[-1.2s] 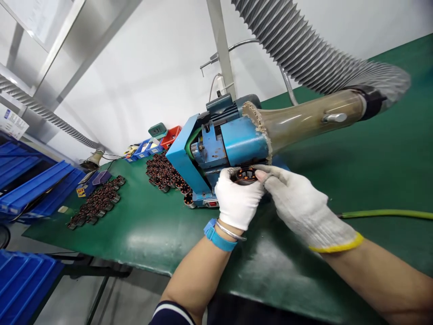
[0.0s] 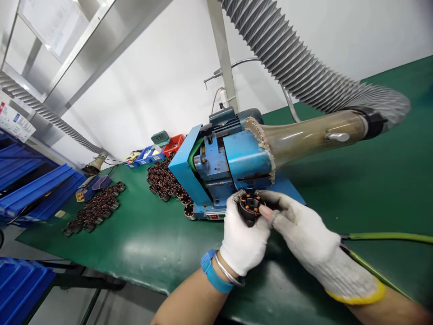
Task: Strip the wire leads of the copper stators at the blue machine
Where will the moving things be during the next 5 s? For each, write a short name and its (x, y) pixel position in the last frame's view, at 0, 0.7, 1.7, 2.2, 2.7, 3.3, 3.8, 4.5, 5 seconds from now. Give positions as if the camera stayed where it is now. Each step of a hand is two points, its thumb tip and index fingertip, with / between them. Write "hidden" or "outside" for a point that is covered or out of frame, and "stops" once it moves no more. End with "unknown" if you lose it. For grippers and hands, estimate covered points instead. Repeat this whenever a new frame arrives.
copper-wound stator: (251, 205) (248, 191) (179, 241) hidden hidden hidden hidden hidden hidden
copper-wound stator: (189, 210) (189, 210) (189, 210) (187, 214) (229, 257) (265, 199) (264, 192) (257, 217) (264, 218)
left hand: (280, 211)/(251, 195) (281, 196)/(245, 186) (185, 247)/(177, 233) (204, 221)/(191, 210) (244, 286)/(232, 239) (283, 207)/(267, 190) (285, 190)/(271, 184) (284, 239)/(253, 204) (303, 244)/(259, 205)
right hand: (255, 203)/(258, 194) (251, 187)/(249, 181) (252, 217)/(249, 211) (248, 222)/(246, 217) (237, 261)/(224, 220) (253, 202)/(259, 188) (253, 189)/(261, 179) (265, 223)/(245, 190) (272, 193)/(275, 191)

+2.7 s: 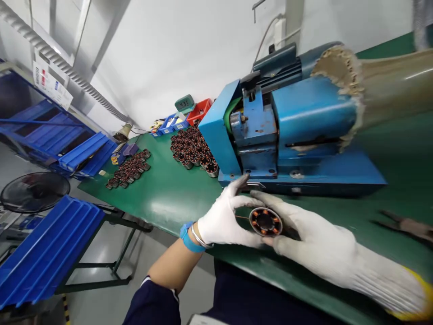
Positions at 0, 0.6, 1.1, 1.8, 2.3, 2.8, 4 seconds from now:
copper-wound stator: (265, 222) (336, 164) (335, 154) (326, 180) (335, 184) (322, 159) (310, 181)
left hand: (269, 251)/(261, 209) (351, 180)/(327, 159) (366, 157)/(336, 151) (346, 216)/(299, 175) (377, 225)/(308, 176) (334, 162)/(313, 155) (351, 202)/(294, 169)
right hand: (264, 229)/(253, 191) (298, 173)/(310, 158) (303, 158)/(318, 147) (321, 195)/(292, 158) (338, 162)/(340, 160) (335, 151)/(311, 151) (342, 165)/(336, 165)

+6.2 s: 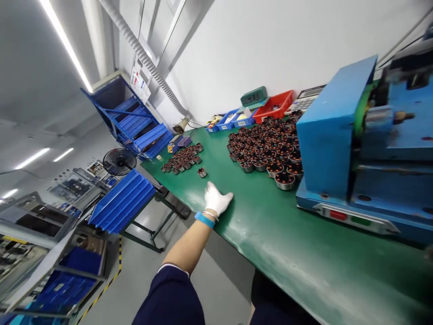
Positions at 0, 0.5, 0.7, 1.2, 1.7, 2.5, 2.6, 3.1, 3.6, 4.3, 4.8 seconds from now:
copper-wound stator: hidden (244, 162) (244, 161) (359, 252) outside outside outside outside outside outside outside
left hand: (232, 192)/(211, 179) (255, 169)/(239, 155) (255, 166)/(235, 156) (363, 283)/(342, 198) (419, 199)/(373, 217) unknown

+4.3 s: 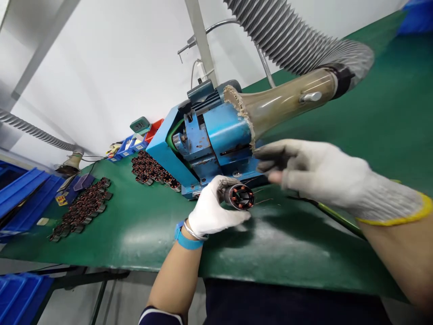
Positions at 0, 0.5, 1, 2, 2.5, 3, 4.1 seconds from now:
copper-wound stator: (239, 196) (237, 191) (241, 178) (235, 163) (240, 187) (232, 172) (233, 171)
left hand: (253, 217)/(238, 185) (253, 206)/(233, 180) (267, 187)/(239, 166) (255, 166)/(235, 159) (264, 187)/(233, 176) (259, 174)/(227, 164) (261, 173)/(228, 163)

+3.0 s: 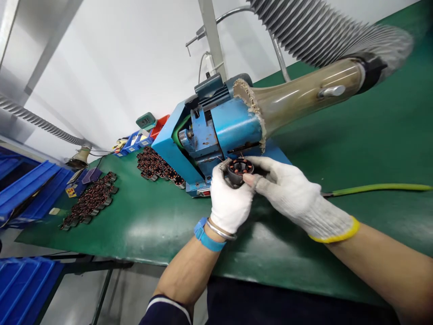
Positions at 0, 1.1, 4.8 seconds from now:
left hand: (268, 174)/(234, 162) (271, 173)/(235, 162) (238, 182)/(229, 186)
right hand: (238, 176)/(237, 161) (244, 174)/(238, 160) (238, 204)/(231, 187)

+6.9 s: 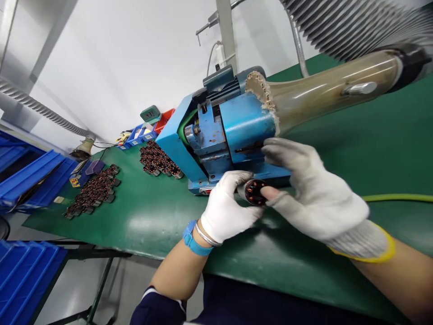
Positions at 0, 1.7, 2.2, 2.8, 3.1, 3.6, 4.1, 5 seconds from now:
copper-wound stator: (254, 192) (251, 169) (256, 162) (263, 188) (250, 185) (248, 167) (249, 170) (117, 202)
left hand: (264, 200)/(250, 177) (281, 174)/(246, 157) (274, 167)/(251, 155) (286, 196)/(251, 175) (270, 191)/(242, 173) (266, 170)/(241, 160) (268, 176)/(240, 165) (176, 191)/(170, 174)
right hand: (263, 182)/(258, 169) (255, 168)/(252, 155) (254, 162)/(247, 150) (261, 177)/(256, 173) (275, 160)/(278, 163) (246, 159)/(243, 154) (252, 167)/(244, 157) (235, 216)/(231, 200)

